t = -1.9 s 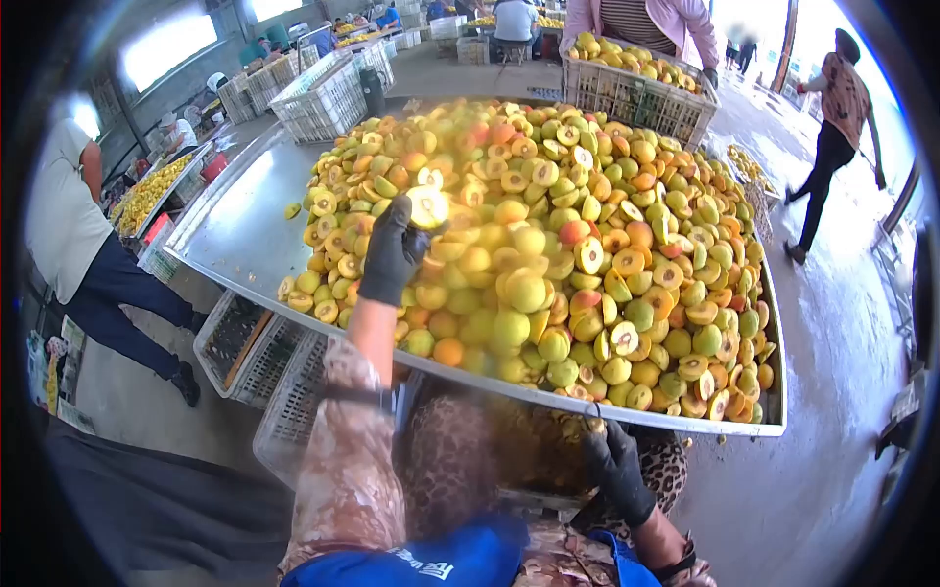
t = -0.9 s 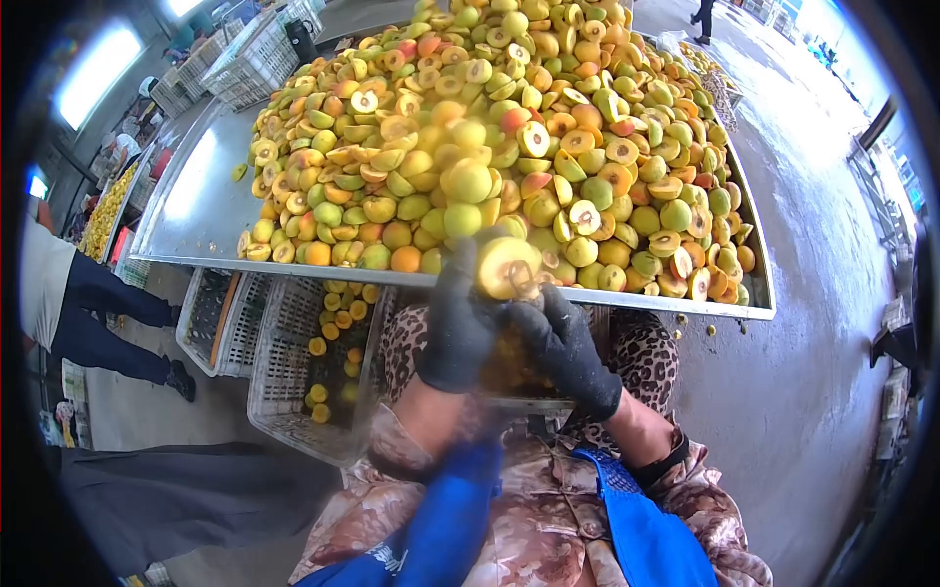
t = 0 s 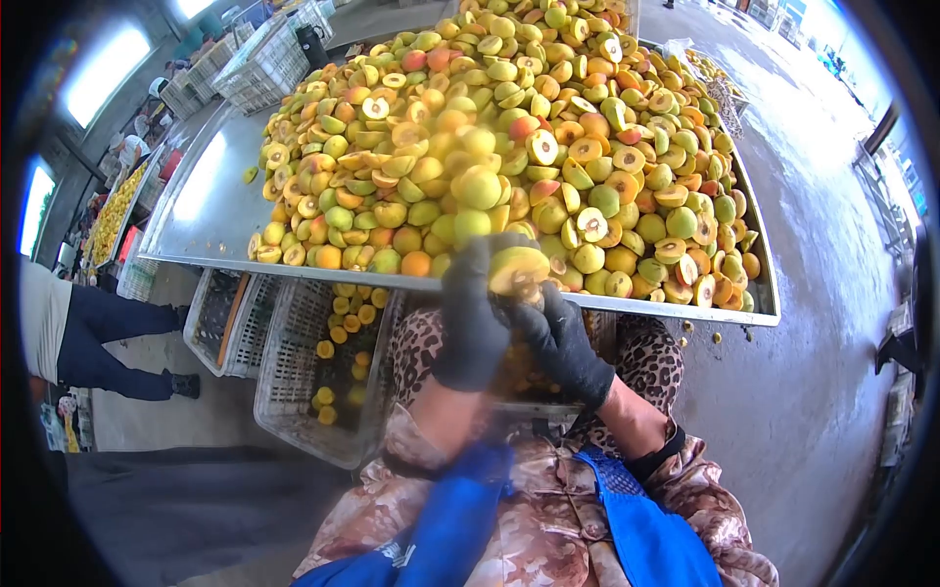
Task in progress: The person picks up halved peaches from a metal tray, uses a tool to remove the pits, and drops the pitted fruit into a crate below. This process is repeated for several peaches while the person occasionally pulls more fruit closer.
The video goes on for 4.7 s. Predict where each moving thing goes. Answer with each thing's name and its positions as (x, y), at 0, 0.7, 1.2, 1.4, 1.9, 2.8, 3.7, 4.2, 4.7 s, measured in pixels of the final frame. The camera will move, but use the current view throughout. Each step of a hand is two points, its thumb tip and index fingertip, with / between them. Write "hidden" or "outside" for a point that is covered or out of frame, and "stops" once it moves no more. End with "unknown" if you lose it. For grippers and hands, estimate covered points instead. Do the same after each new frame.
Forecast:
metal pitting tool: (529, 293) (533, 324) (536, 344) (537, 351) (575, 349) (530, 279) (528, 305) (549, 323) hidden
yellow peach half: (517, 271) (533, 298) (523, 323) (371, 303) hidden hidden hidden hidden hidden
yellow-green peach half: hidden hidden hidden hidden (480, 164) (523, 253) (517, 288) (560, 304) (592, 348)
left hand: (470, 237)/(512, 244) (507, 269)/(530, 283) (490, 272)/(527, 294) (332, 277)/(355, 273) (489, 176)/(485, 149) (487, 267)/(516, 239) (476, 257)/(520, 259) (555, 267)/(569, 289) (603, 315)/(590, 324)
right hand: (515, 311)/(517, 293) (512, 339)/(496, 331) (519, 385)/(495, 358) (524, 380)/(518, 363) (566, 358)/(567, 355) (512, 294)/(529, 270) (517, 327)/(522, 283) (540, 338)/(526, 339) (554, 376)/(532, 350)

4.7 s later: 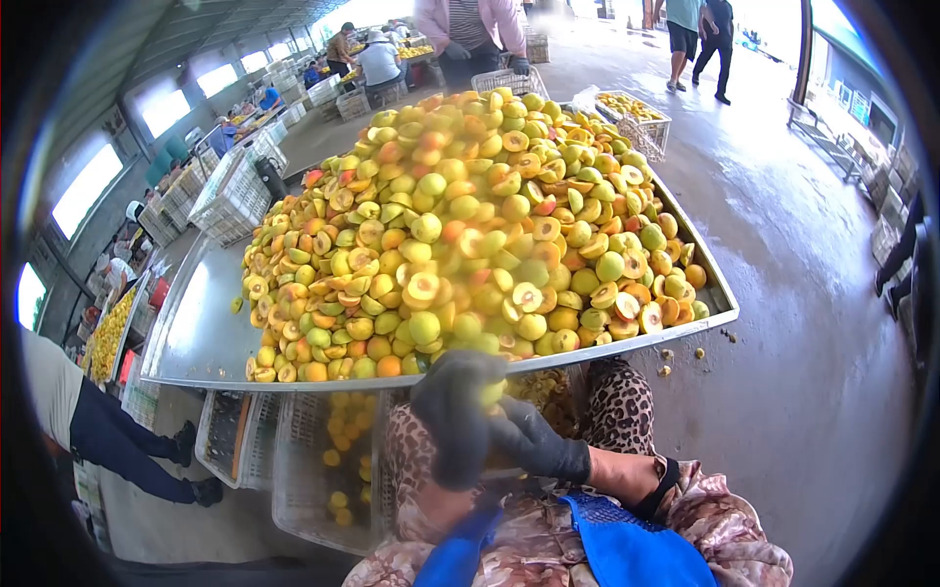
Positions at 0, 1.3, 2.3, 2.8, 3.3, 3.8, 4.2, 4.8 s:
metal pitting tool: hidden (548, 385) (488, 379) (489, 377) (499, 396) (506, 409) (524, 378) (493, 354)
yellow peach half: hidden (418, 229) (476, 365) (481, 354) (492, 406) hidden hidden hidden
yellow-orange peach half: (421, 288) (421, 288) (421, 288) (421, 288) (421, 288) (421, 288) (426, 285) (473, 338)
left hand: (482, 364)/(493, 375) (397, 211)/(418, 211) (436, 339)/(478, 340) (446, 330)/(482, 335) (481, 368)/(502, 392) (360, 324)/(359, 317) (437, 289)/(425, 276) (441, 330)/(471, 313)
right hand: (487, 423)/(471, 409) (540, 397)/(544, 393) (481, 399)/(482, 381) (486, 391)/(476, 387) (498, 437)/(475, 390) (505, 423)/(520, 409) (515, 392)/(523, 383) (477, 371)/(482, 360)

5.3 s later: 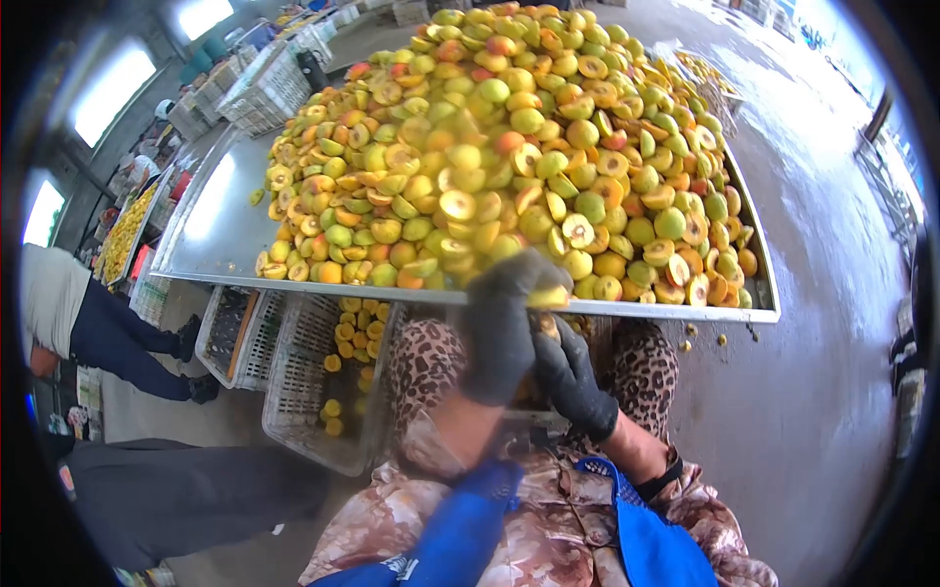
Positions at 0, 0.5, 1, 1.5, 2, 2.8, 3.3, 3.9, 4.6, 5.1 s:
metal pitting tool: (545, 323) (540, 344) (537, 357) (556, 327) (568, 286) (558, 330) (550, 346) hidden hidden (531, 376)
yellow-orange peach half: (546, 295) (552, 367) hidden hidden hidden hidden hidden hidden hidden hidden
yellow peach half: (457, 205) (457, 205) (457, 205) (451, 196) (526, 298) (553, 311) (552, 323) (575, 362) (577, 371) (353, 321)
left hand: (526, 253)/(557, 279) (556, 307)/(567, 347) (361, 242)/(362, 243) (446, 194)/(449, 183) (494, 270)/(527, 268) (525, 284)/(556, 290) (533, 284)/(560, 301) (582, 319)/(582, 346) (587, 321)/(585, 351) (391, 237)/(385, 227)
right hand: (533, 337)/(527, 326) (545, 384)/(520, 362) (537, 379)/(542, 358) (547, 342)/(548, 326) (552, 301)/(562, 294) (538, 347)/(554, 323) (538, 366)/(539, 349) (550, 399)/(530, 379) (550, 405)/(527, 401) (539, 396)/(548, 382)

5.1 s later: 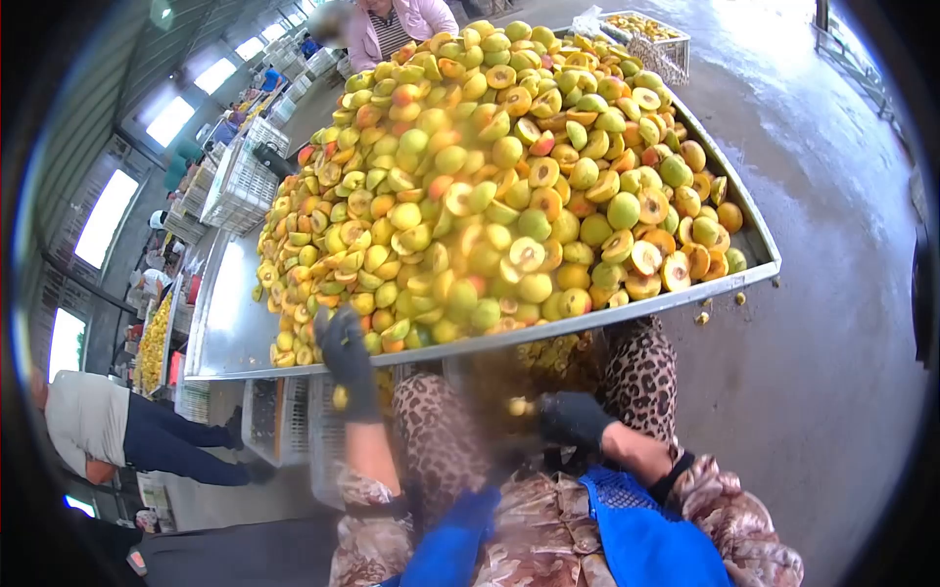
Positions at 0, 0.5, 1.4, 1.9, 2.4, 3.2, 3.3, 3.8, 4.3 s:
metal pitting tool: (521, 406) (567, 356) (521, 393) (499, 396) (526, 403) (545, 374) (541, 362) (523, 350) (542, 386)
orange peach half: hidden hidden (424, 374) (474, 386) (519, 391) hidden hidden hidden hidden
yellow-orange peach half: hidden hidden hidden hidden hidden (461, 227) (445, 232) (491, 339) (531, 374)
left hand: (351, 317)/(347, 308) (556, 221)/(550, 195) (385, 374)/(414, 356) (421, 360)/(473, 355) (481, 347)/(517, 369) (462, 224)/(454, 221) (444, 228)/(446, 225) (456, 331)/(491, 310) (502, 347)/(538, 355)
right hand: (532, 424)/(540, 408) (549, 382)/(565, 368) (508, 407)/(521, 392) (482, 422)/(496, 376) (527, 415)/(517, 417) (533, 392)/(545, 380) (530, 382)/(534, 372) (506, 372)/(512, 349) (528, 404)/(524, 393)

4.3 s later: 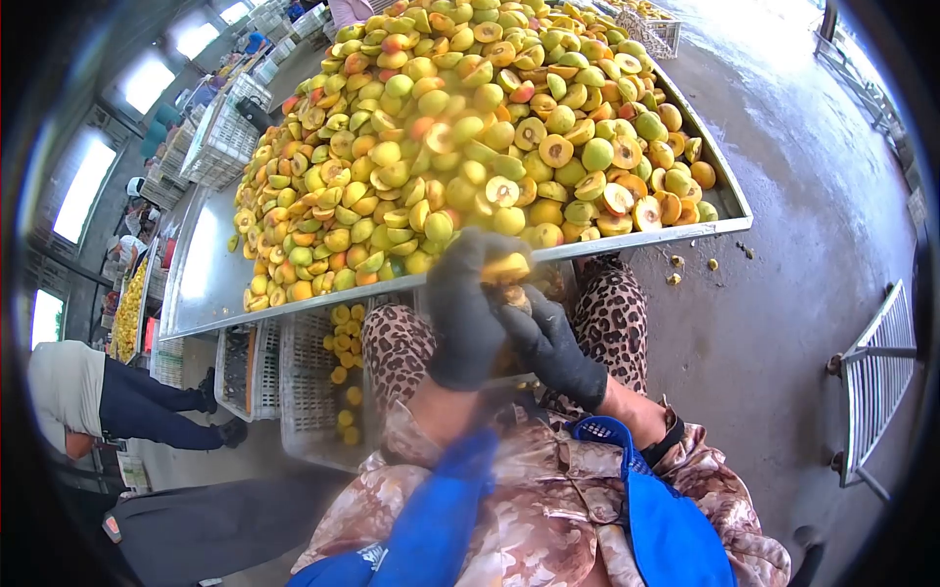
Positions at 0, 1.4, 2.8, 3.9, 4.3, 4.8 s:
metal pitting tool: (514, 296) (488, 239) (448, 280) hidden hidden (418, 312)
yellow peach half: hidden (440, 199) (434, 274) (432, 284) (423, 294) (355, 293)
left hand: (476, 237)/(511, 253) (408, 195)/(434, 180) (387, 235)/(440, 247) (396, 245)/(443, 265) (376, 255)/(442, 277) (304, 278)/(346, 273)
right hand: (501, 312)/(496, 305) (477, 257)/(486, 260) (437, 298)/(451, 284) (442, 330)/(442, 323) (441, 345)/(435, 334) (423, 345)/(413, 320)

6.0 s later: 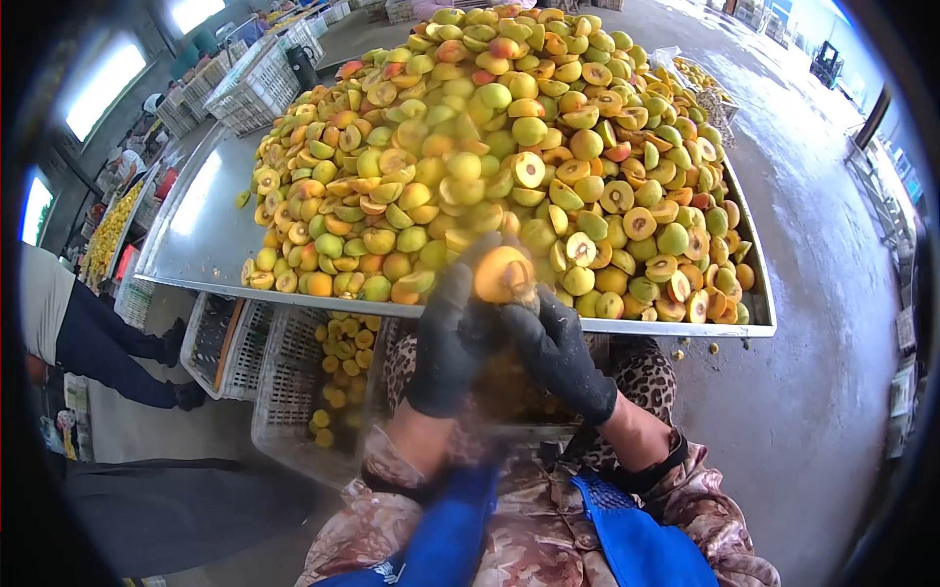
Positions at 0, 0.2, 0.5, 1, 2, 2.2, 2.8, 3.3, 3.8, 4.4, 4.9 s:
metal pitting tool: (523, 291) (519, 307) (525, 329) (549, 332) (587, 338) (551, 311) (531, 334) (538, 349) (547, 375) (531, 387) (552, 368)
orange peach half: (502, 274) (499, 294) (521, 307) (535, 341) hidden hidden hidden hidden hidden hidden hidden
yellow-green peach half: hidden hidden hidden hidden (494, 130) (483, 225) (521, 320) (551, 328) (560, 365) (408, 337) hidden
left hand: (456, 265)/(495, 241) (462, 277)/(497, 256) (484, 279)/(530, 281) (496, 288)/(544, 322) (474, 117)/(486, 109) (446, 211)/(480, 200) (496, 298)/(527, 284) (544, 282)/(562, 308) (535, 315)/(558, 343) (376, 312)/(414, 312) (549, 117)/(540, 95)
right hand: (509, 311)/(505, 299) (500, 332)/(501, 316) (512, 349)/(508, 327) (534, 398)/(511, 378) (577, 360)/(575, 335) (542, 335)/(537, 315) (515, 355)/(518, 320) (524, 364)/(515, 339) (536, 384)/(515, 354) (529, 409)/(537, 381) (551, 386)/(557, 374)

